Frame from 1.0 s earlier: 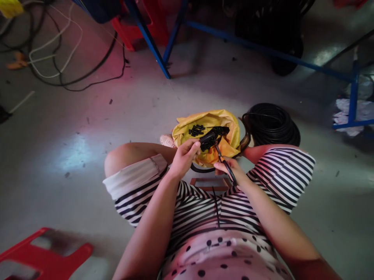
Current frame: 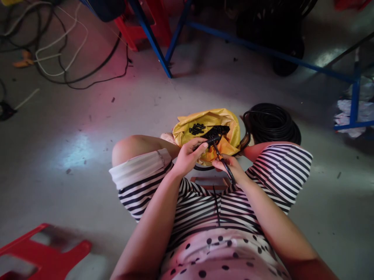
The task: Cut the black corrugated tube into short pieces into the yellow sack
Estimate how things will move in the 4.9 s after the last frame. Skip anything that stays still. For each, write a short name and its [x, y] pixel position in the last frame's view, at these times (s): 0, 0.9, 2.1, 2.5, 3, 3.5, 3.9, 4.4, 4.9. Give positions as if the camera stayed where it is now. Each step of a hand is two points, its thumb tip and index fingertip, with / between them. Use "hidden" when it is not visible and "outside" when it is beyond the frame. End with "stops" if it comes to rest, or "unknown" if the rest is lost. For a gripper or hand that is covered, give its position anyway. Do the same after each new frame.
black-handled scissors: [222, 160] [221, 158] [219, 164] [218, 159] [218, 158] [219, 159] [222, 153] [227, 148] [220, 158]
long black corrugated tube: [205, 143] [207, 142] [209, 150] [206, 149] [207, 150] [207, 150] [208, 148] [206, 144] [206, 143]
left hand: [210, 143]/[209, 143] [211, 143]/[210, 145] [211, 153]/[212, 156] [210, 147]/[208, 152] [212, 149]/[209, 154] [211, 147]/[204, 154] [211, 152]/[209, 151] [208, 142]/[207, 146] [208, 142]/[206, 147]
right hand: [212, 161]/[216, 165] [209, 161]/[215, 162] [207, 164]/[213, 167] [208, 159]/[217, 167] [208, 158]/[218, 166] [207, 159]/[220, 166] [209, 154]/[217, 160] [217, 146]/[222, 154] [209, 159]/[214, 160]

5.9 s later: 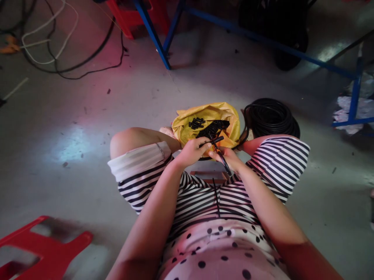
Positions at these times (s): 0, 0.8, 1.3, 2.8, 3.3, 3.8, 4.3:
black-handled scissors: [220, 154] [221, 152] [231, 139] [222, 151] stops
left hand: [211, 144]/[211, 147] [211, 142]/[208, 148] [219, 152]/[215, 151] [209, 137]/[210, 139] [211, 143]/[214, 143] [209, 142]/[211, 142] [211, 145]/[212, 147]
right hand: [207, 155]/[213, 157] [209, 153]/[220, 159] [218, 139]/[221, 144] [210, 151]/[217, 154] [209, 154]/[213, 151] [209, 154]/[217, 157] [209, 155]/[215, 154]

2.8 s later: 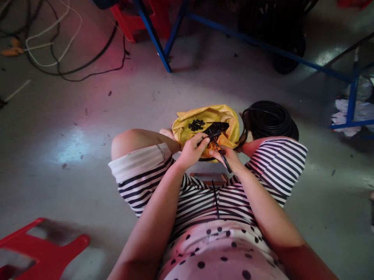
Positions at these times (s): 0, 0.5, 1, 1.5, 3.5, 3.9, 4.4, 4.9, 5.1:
left hand: [209, 139]/[209, 141] [211, 145]/[213, 145] [208, 144]/[210, 144] [210, 147]/[211, 148] [205, 134]/[203, 138] [208, 138]/[208, 138] [207, 138]/[207, 138] [207, 138]/[208, 139] [208, 141]/[209, 141]

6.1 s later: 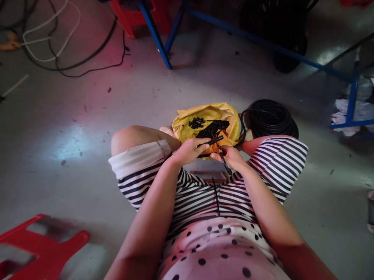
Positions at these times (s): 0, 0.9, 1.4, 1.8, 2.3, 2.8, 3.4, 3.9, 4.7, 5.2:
black-handled scissors: [221, 154] [221, 152] [227, 141] [223, 148] stops
long black corrugated tube: [210, 142] [208, 144] [210, 149] [204, 135] [206, 136] [206, 136] [207, 137] [207, 137] [208, 137] [209, 140]
left hand: [210, 145]/[214, 142] [210, 145]/[214, 144] [217, 152]/[215, 150] [206, 134]/[205, 139] [208, 136]/[208, 138] [208, 137]/[208, 138] [208, 138]/[209, 139] [209, 138]/[209, 139] [209, 139]/[210, 140] [210, 143]/[212, 144]
right hand: [210, 156]/[219, 156] [211, 153]/[220, 157] [215, 143]/[219, 147] [212, 148]/[219, 151] [210, 152]/[217, 153] [210, 151]/[217, 153] [210, 150]/[215, 152] [210, 149]/[216, 153] [210, 148]/[216, 153] [209, 153]/[214, 152]

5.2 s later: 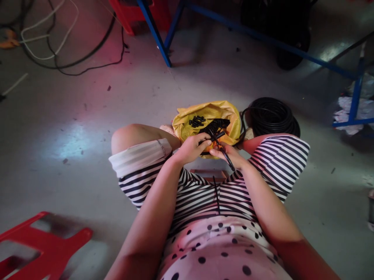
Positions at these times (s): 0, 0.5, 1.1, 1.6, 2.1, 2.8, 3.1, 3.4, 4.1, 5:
black-handled scissors: [222, 149] [223, 150] [222, 151] [221, 151] [221, 148] [229, 140] [225, 146] stops
long black corrugated tube: [210, 138] [208, 138] [209, 140] [207, 140] [209, 141] [207, 134] [205, 132] [205, 132] [206, 134] [208, 134]
left hand: [211, 141]/[212, 142] [210, 140]/[210, 142] [209, 143]/[210, 144] [208, 142]/[208, 144] [210, 142]/[210, 145] [211, 135]/[208, 141] [207, 132]/[206, 131] [206, 133]/[207, 132] [208, 135]/[209, 134] [209, 136]/[211, 135]
right hand: [209, 151]/[214, 151] [210, 152]/[221, 156] [210, 152]/[219, 155] [209, 152]/[221, 157] [210, 150]/[222, 154] [219, 138]/[225, 146] [213, 144]/[218, 148] [211, 149]/[218, 152] stops

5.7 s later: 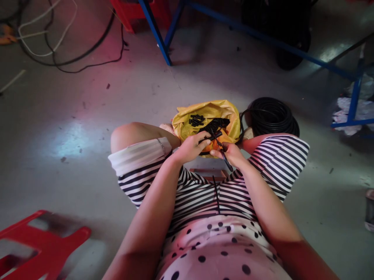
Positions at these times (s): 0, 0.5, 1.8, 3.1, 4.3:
black-handled scissors: [223, 151] [223, 152] [221, 149] [223, 141] [214, 149]
long black corrugated tube: [209, 138] [211, 140] [207, 139] [209, 147] [200, 138]
left hand: [210, 141]/[212, 140] [211, 143]/[212, 143] [209, 141]/[209, 141] [215, 149]/[213, 147] [217, 141]/[203, 141]
right hand: [210, 153]/[218, 153] [210, 153]/[218, 152] [210, 151]/[223, 156] [212, 145]/[219, 148] [207, 156]/[211, 153]

